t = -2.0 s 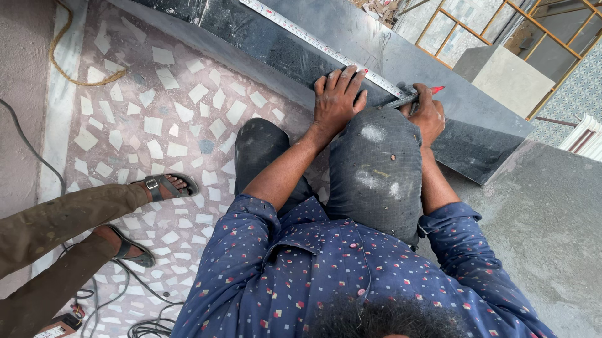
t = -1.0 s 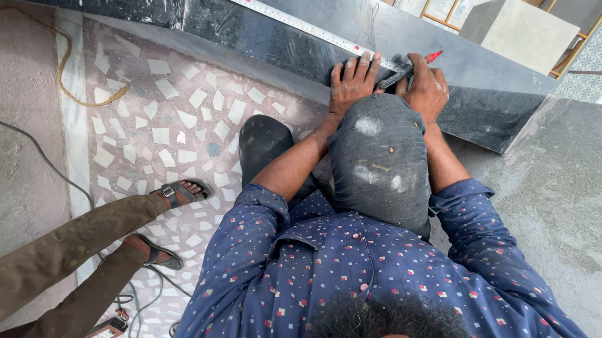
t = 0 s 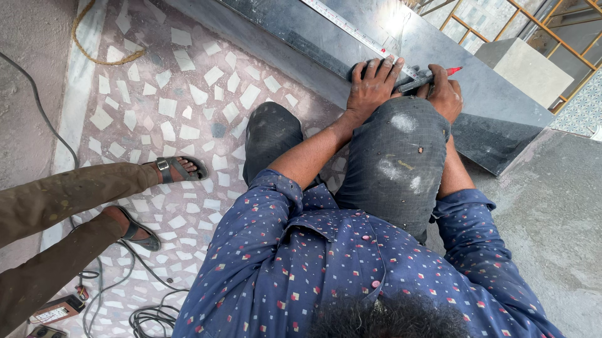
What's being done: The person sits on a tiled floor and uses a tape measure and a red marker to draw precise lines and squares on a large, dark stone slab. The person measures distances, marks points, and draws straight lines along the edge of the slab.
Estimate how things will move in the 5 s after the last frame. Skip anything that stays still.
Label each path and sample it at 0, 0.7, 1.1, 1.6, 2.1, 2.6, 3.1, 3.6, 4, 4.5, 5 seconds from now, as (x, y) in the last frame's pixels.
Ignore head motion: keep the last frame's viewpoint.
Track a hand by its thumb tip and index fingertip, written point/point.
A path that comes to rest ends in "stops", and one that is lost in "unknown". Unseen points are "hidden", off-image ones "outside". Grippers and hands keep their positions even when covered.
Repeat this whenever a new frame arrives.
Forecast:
red marker with dark barrel: (428, 80) (430, 79) (429, 81) (446, 71) (408, 13) (393, 13) stops
right hand: (427, 85)/(432, 66) (427, 85)/(434, 67) (427, 86)/(434, 68) (437, 72)/(448, 62) (394, 13)/(392, 17) (374, 15)/(373, 16) (369, 16)/(371, 17) (368, 18)/(370, 19) (370, 15)/(372, 19) stops

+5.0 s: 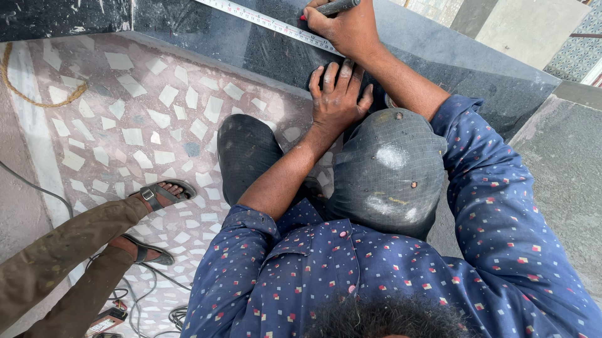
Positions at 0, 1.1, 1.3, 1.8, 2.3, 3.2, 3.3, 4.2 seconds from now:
blue tape measure with white blade: (292, 32) (291, 31) (288, 33) (266, 48) (257, 47) (286, 54) (291, 51) (357, 76)
red marker with dark barrel: (332, 8) (331, 8) (333, 4) (326, 28) (321, 30) (389, 81) (390, 85) (380, 85)
left hand: (370, 85)/(356, 65) (371, 86)/(358, 64) (372, 85)/(360, 62) (361, 96)/(350, 78) (360, 96)/(347, 80) (356, 93)/(348, 68) (354, 91)/(347, 66) (337, 77)/(339, 56)
right hand: (309, 14)/(311, 13) (311, 13)/(314, 14) (315, 5)/(318, 8) (302, 26)/(309, 22) (294, 30)/(304, 25) (362, 95)/(372, 67) (366, 99)/(374, 72) (359, 97)/(366, 74)

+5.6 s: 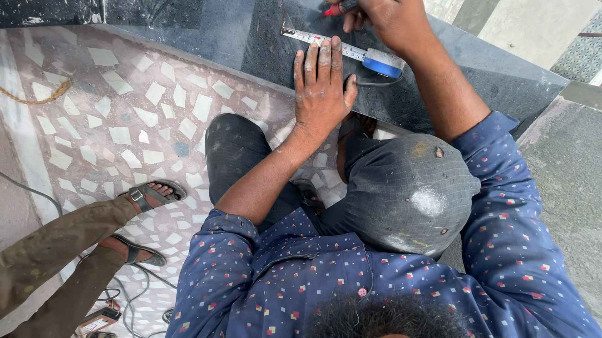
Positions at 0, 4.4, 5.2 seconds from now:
blue tape measure with white blade: (372, 59) (375, 59) (340, 46)
red marker with dark barrel: (343, 7) (424, 15) (364, 54)
right hand: outside/(339, 0) (390, 22)/(388, 16) (362, 73)/(357, 59)

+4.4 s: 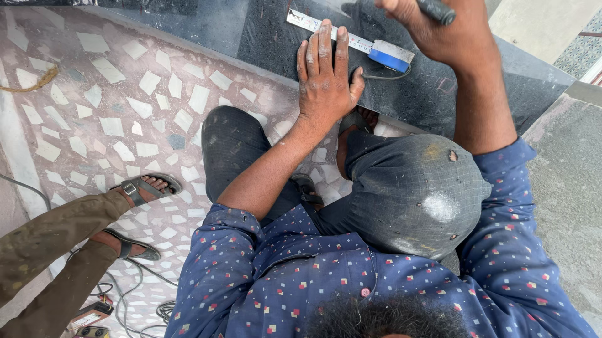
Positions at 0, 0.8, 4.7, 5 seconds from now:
blue tape measure with white blade: (378, 53) (343, 38) (319, 62) (321, 63)
red marker with dark barrel: (433, 8) (367, 46) hidden hidden
left hand: (359, 69)/(341, 31) (352, 67)/(333, 26) (317, 21)/(307, 36) (318, 20)/(308, 35)
right hand: (397, 14)/(394, 8) (364, 67)/(360, 52) unknown

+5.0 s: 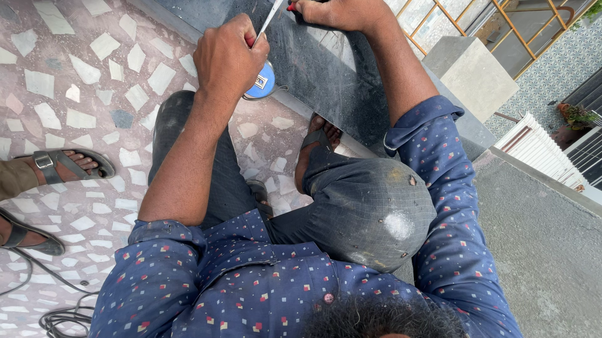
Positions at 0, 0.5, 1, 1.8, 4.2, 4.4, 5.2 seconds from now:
blue tape measure with white blade: (261, 76) (260, 78) (259, 78) (260, 79) (264, 88) stops
red marker with dark barrel: hidden (291, 5) (293, 8) (299, 13) hidden hidden (323, 32)
left hand: (263, 36)/(251, 46) (263, 36)/(250, 47) (263, 36)/(251, 47) (264, 37)/(251, 49) (264, 49)/(258, 54) (261, 52)/(254, 56) (257, 49)/(250, 56)

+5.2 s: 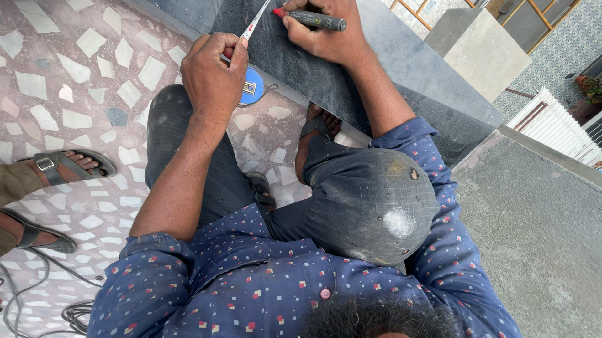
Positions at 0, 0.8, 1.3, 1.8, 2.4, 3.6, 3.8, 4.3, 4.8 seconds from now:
blue tape measure with white blade: (250, 83) (250, 83) (253, 82) (190, 96) (193, 92) (192, 97) stops
red marker with dark barrel: (311, 19) (305, 17) (325, 23) (312, 27) (309, 31) (300, 24) (302, 24) (305, 25) (310, 18)
left hand: (243, 41)/(237, 49) (242, 42)/(237, 49) (241, 46)/(236, 52) (169, 77)/(173, 78) (178, 71)/(180, 73) (181, 74)/(183, 77) stops
right hand: (289, 22)/(291, 13) (282, 21)/(282, 11) (300, 15)/(306, 12) (288, 18)/(294, 12) (284, 22)/(290, 16) (277, 24)/(274, 20) (277, 22)/(277, 20) (281, 24)/(281, 22) (284, 16)/(283, 14)

